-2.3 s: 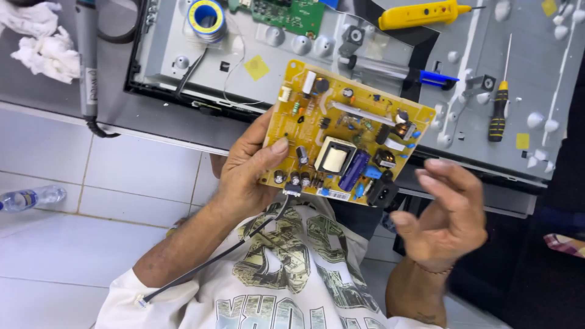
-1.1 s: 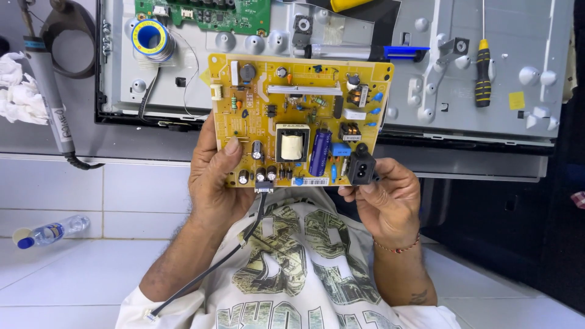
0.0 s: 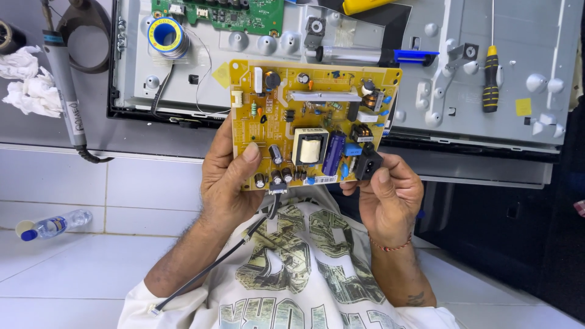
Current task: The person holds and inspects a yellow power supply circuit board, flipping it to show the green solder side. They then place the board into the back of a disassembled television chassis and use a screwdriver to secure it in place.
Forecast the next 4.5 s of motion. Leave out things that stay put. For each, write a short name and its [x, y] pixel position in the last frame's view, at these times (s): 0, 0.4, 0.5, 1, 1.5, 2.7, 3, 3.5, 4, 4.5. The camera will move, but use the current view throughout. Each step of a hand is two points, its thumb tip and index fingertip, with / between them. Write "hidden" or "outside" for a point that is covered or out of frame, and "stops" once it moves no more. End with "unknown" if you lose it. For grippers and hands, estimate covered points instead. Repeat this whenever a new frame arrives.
yellow and green power supply circuit board with attached cable: [313, 124] [312, 124] [313, 123] [305, 124] [298, 128] [295, 134] [295, 133] [295, 129] [297, 124] [301, 125]
left hand: [256, 151]/[243, 104] [253, 140]/[250, 99] [256, 139]/[253, 98] [252, 135]/[252, 99] [251, 134]/[252, 96] [242, 122]/[263, 108] [241, 122]/[256, 113] [245, 131]/[261, 101] [252, 140]/[256, 96] [263, 144]/[268, 98]
right hand: [382, 174]/[367, 160] [384, 175]/[367, 164] [374, 180]/[364, 159] [353, 177]/[396, 138] [324, 185]/[343, 155] [341, 194]/[349, 154] [345, 192]/[358, 145] [340, 192]/[356, 152] [339, 190]/[347, 162] [306, 201]/[313, 170]

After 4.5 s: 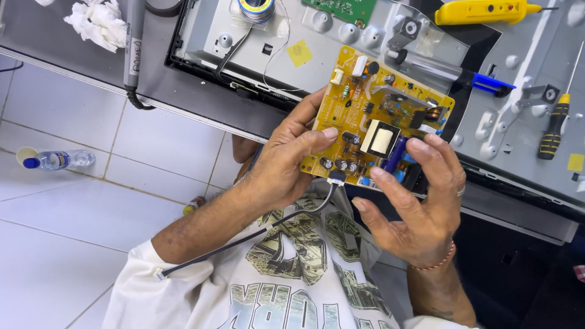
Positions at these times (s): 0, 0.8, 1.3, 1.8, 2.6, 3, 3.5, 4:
yellow and green power supply circuit board with attached cable: [378, 123] [381, 126] [386, 138] [391, 148] [389, 164] [381, 170] [378, 157] [377, 146]
left hand: [334, 133]/[345, 87] [336, 134]/[351, 94] [345, 159]/[363, 115] [343, 159]/[362, 122] [348, 175]/[367, 138] [350, 177]/[372, 142] [318, 146]/[339, 112] [319, 136]/[340, 103]
right hand: [360, 201]/[377, 172] [347, 198]/[355, 174] [367, 176]/[371, 166] [376, 190]/[388, 178] [409, 144]/[420, 134] [399, 148]/[413, 139] [477, 187]/[500, 150] [433, 183]/[441, 152]

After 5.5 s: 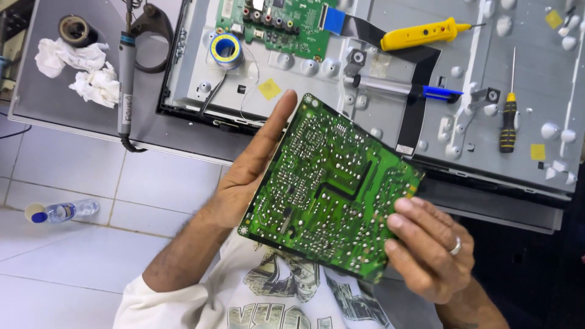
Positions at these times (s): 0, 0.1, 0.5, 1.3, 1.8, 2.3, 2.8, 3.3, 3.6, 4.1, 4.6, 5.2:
yellow and green power supply circuit board with attached cable: [331, 187] [314, 187] [297, 200] [362, 214] [385, 185] [389, 176] [417, 175] [436, 170] [434, 169] [418, 161] [390, 116] [398, 81]
left hand: [316, 185]/[325, 125] [351, 190]/[386, 182] [294, 171]/[354, 191] [294, 133]/[344, 212] [345, 190]/[361, 165] [361, 184]/[360, 152] [396, 181]/[391, 153] [413, 164]/[418, 146] [418, 158]/[422, 145] [396, 146]/[401, 134] [357, 119]/[357, 95] [374, 76]/[373, 63]
right hand: [388, 240]/[390, 242] [361, 241]/[362, 243] [321, 277]/[315, 272] [440, 227]/[432, 212] [435, 224]/[434, 189] [401, 204]/[416, 171] [415, 206]/[435, 173] [441, 201]/[457, 173] [438, 205]/[454, 176] [428, 206]/[441, 181] [417, 227]/[416, 205] [430, 223]/[435, 200]

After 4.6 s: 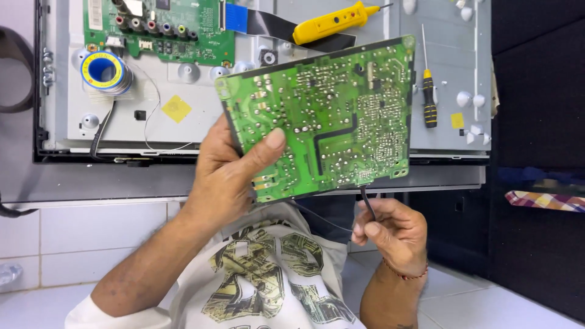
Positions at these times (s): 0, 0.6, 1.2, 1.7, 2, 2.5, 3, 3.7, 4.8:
yellow and green power supply circuit board with attached cable: [320, 122] [319, 83] [390, 92] [380, 165] [389, 187] [395, 206] [420, 200] [439, 175] [413, 159]
left hand: [282, 136]/[278, 108] [288, 88]/[286, 71] [359, 64]/[353, 63] [378, 165]/[393, 139] [381, 203]/[417, 164] [369, 225]/[410, 190] [383, 174]/[427, 177] [457, 194]/[478, 139] [379, 144]/[403, 127]
right hand: [370, 225]/[365, 203] [381, 216]/[381, 192] [427, 223]/[400, 174] [415, 201]/[431, 165] [403, 218]/[428, 184] [413, 233]/[429, 211] [434, 184]/[434, 167] [422, 178]/[417, 166] [451, 175]/[462, 156]

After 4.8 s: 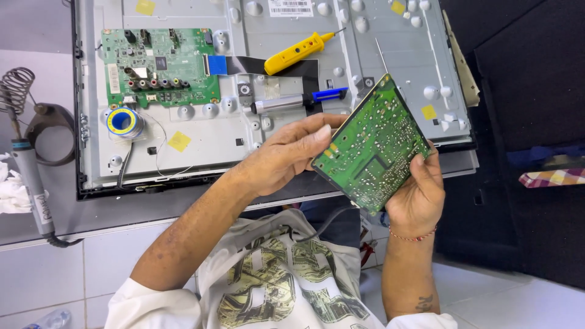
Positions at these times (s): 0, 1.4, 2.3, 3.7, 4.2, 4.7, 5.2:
yellow and green power supply circuit board with attached cable: [373, 146] [285, 182] [306, 186] [404, 109] [412, 62] stops
left hand: [327, 134]/[352, 120] [277, 78]/[323, 116] [279, 91]/[323, 116] [400, 154]/[415, 168] [362, 102]/[364, 98] [353, 11]/[357, 29] [356, 25]/[356, 40]
right hand: [418, 156]/[423, 137] [308, 228]/[330, 216] [339, 244]/[344, 239] [394, 51]/[390, 56] [460, 14]/[465, 17] [507, 65]/[481, 42] [500, 68]/[480, 53]

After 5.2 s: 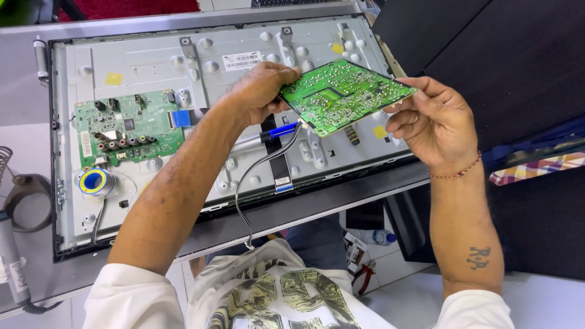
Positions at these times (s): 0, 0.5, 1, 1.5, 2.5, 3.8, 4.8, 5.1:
yellow and green power supply circuit board with attached cable: [346, 95] [343, 44] [327, 80] [322, 90] [377, 39] [333, 66] [374, 40] [351, 62]
left hand: [297, 73]/[301, 84] [294, 26]/[294, 38] [296, 62]/[295, 50] [267, 16]/[297, 46] [293, 41]/[326, 78] [254, 81]/[264, 86] [270, 54]/[285, 49] [278, 74]/[286, 79]
right hand: [417, 93]/[398, 83] [418, 36]/[401, 20] [381, 95]/[379, 82] [367, 116]/[365, 100] [416, 77]/[418, 56] [372, 89]/[371, 76] [416, 61]/[415, 49] [391, 78]/[388, 67]

